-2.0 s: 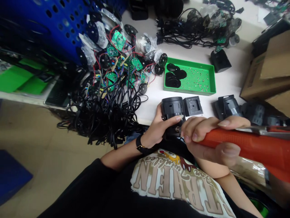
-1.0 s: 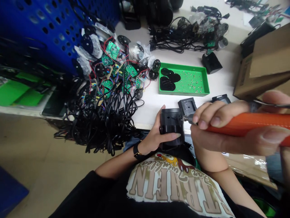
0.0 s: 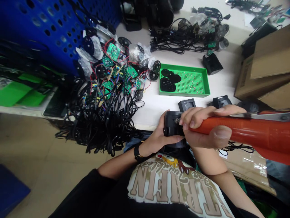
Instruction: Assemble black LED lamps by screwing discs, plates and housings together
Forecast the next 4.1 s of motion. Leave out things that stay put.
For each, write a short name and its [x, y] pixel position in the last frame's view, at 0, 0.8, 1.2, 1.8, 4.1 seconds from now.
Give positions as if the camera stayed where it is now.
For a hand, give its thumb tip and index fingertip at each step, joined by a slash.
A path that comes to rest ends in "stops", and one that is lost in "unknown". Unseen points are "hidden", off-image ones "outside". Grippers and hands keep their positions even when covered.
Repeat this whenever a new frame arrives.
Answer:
orange electric screwdriver: [251, 133] [255, 153] [260, 123] [263, 95] hidden
black cylindrical lamp: [174, 128] [175, 135] [175, 142] [176, 145] [175, 147]
left hand: [183, 138]/[171, 110] [184, 145]/[173, 117] [181, 150]/[174, 120] [178, 157]/[173, 120] [180, 149]/[180, 147]
right hand: [220, 133]/[212, 129] [212, 151]/[216, 133] unknown

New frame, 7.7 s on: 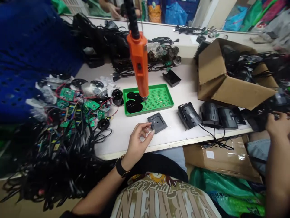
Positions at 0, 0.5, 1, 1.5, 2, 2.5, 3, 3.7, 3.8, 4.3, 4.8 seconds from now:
black cylindrical lamp: [258, 119] [263, 123] [263, 123] [263, 123] [263, 123] hidden hidden hidden hidden hidden hidden
black lamp housing with lens: [189, 115] [188, 115] [165, 138] [139, 141] [143, 146] [145, 167] [146, 159] [140, 147] [139, 147] [137, 143] [132, 145]
black half-shell cover with bracket: hidden hidden hidden hidden hidden hidden [149, 167] [193, 126] [192, 121] [182, 120] [164, 126]
wired LED plate with black disc: hidden hidden hidden hidden hidden hidden [144, 160] [138, 149] [137, 148] [136, 144] [131, 145]
left hand: [154, 132]/[152, 125] [161, 136]/[159, 130] [157, 139]/[162, 125] [126, 135]/[145, 132] [127, 140]/[147, 139] [132, 150]/[152, 144] [134, 143]/[149, 136] [127, 136]/[143, 133] [126, 135]/[143, 132] [122, 132]/[137, 125] [115, 135]/[133, 126]
right hand: [274, 111]/[274, 111] [185, 126]/[191, 109] [161, 155]/[170, 133] [191, 127]/[204, 115] [197, 128]/[200, 120] [138, 168]/[136, 145] [160, 157]/[156, 134] [199, 110]/[193, 110] [201, 103]/[191, 106] [174, 113]/[178, 111] [143, 147]/[134, 144]

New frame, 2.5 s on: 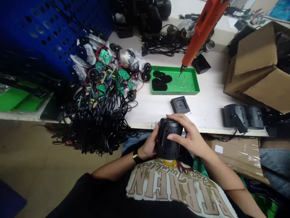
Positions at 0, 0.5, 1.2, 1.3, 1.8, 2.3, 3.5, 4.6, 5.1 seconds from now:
black lamp housing with lens: [169, 139] [165, 134] [161, 122] [160, 122] [158, 118] [156, 117] [160, 121] stops
black half-shell cover with bracket: hidden [181, 137] [221, 113] [220, 109] [204, 108] [199, 104] stops
wired LED plate with black disc: hidden [165, 134] [161, 124] [159, 123] [158, 120] [157, 118] [160, 131] [161, 135] [161, 131]
left hand: [159, 123]/[173, 123] [158, 117]/[171, 116] [151, 110]/[167, 111] [150, 109]/[166, 110] [148, 106]/[161, 103] [145, 105]/[158, 102] [149, 117]/[162, 108] [149, 122]/[161, 112] [149, 120]/[163, 109]
right hand: [167, 136]/[166, 117] [189, 131]/[185, 112] [232, 98]/[223, 97] [235, 92]/[221, 94] [196, 100]/[199, 99] [170, 121]/[166, 116] [162, 122]/[172, 113] [162, 125]/[171, 113] [162, 127]/[171, 113]

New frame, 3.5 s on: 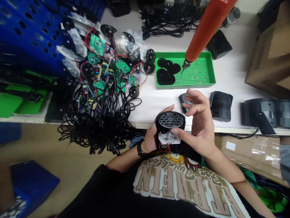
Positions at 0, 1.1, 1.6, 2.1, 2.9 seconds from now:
black lamp housing with lens: [170, 130] [172, 130] [170, 128] [167, 125] [165, 120]
wired LED plate with black disc: [169, 137] [171, 141] [170, 137] [167, 131] [163, 124]
left hand: [155, 122]/[170, 108] [156, 127]/[169, 111] [156, 125]/[171, 109] [154, 116]/[171, 105] [152, 106]/[171, 106]
right hand: [172, 129]/[185, 117] [172, 133]/[182, 116] [172, 133]/[183, 116] [174, 128]/[182, 111] [186, 113]/[189, 101]

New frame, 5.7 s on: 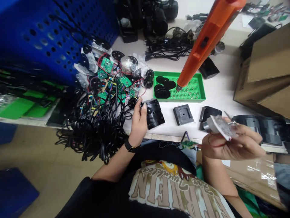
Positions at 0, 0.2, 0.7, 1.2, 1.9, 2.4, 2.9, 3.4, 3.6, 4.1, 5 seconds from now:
black lamp housing with lens: [153, 114] [148, 110] stops
wired LED plate with black disc: hidden [201, 110] [188, 112] [178, 116] [176, 115] stops
open black lamp with electronics: hidden hidden hidden hidden [247, 126] [247, 126] [247, 126] [235, 124] [233, 126] [235, 123] [231, 123]
left hand: [144, 107]/[141, 97] [157, 114]/[148, 97] [190, 123]/[186, 102] [176, 124]/[179, 108] [178, 121]/[176, 106] [180, 122]/[176, 106] [179, 122]/[175, 106] stops

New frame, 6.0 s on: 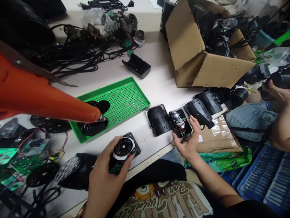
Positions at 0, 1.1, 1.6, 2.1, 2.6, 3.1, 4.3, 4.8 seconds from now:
open black lamp with electronics: [180, 123] [182, 126] [183, 126] [185, 128] [186, 125] [188, 124] [183, 122] [182, 122]
right hand: [174, 133]/[190, 120] [173, 137]/[197, 132] [173, 137]/[197, 134] [173, 137]/[199, 138] [175, 135]/[200, 132] [176, 134]/[199, 126] [176, 128]/[185, 113] [176, 128]/[192, 112]

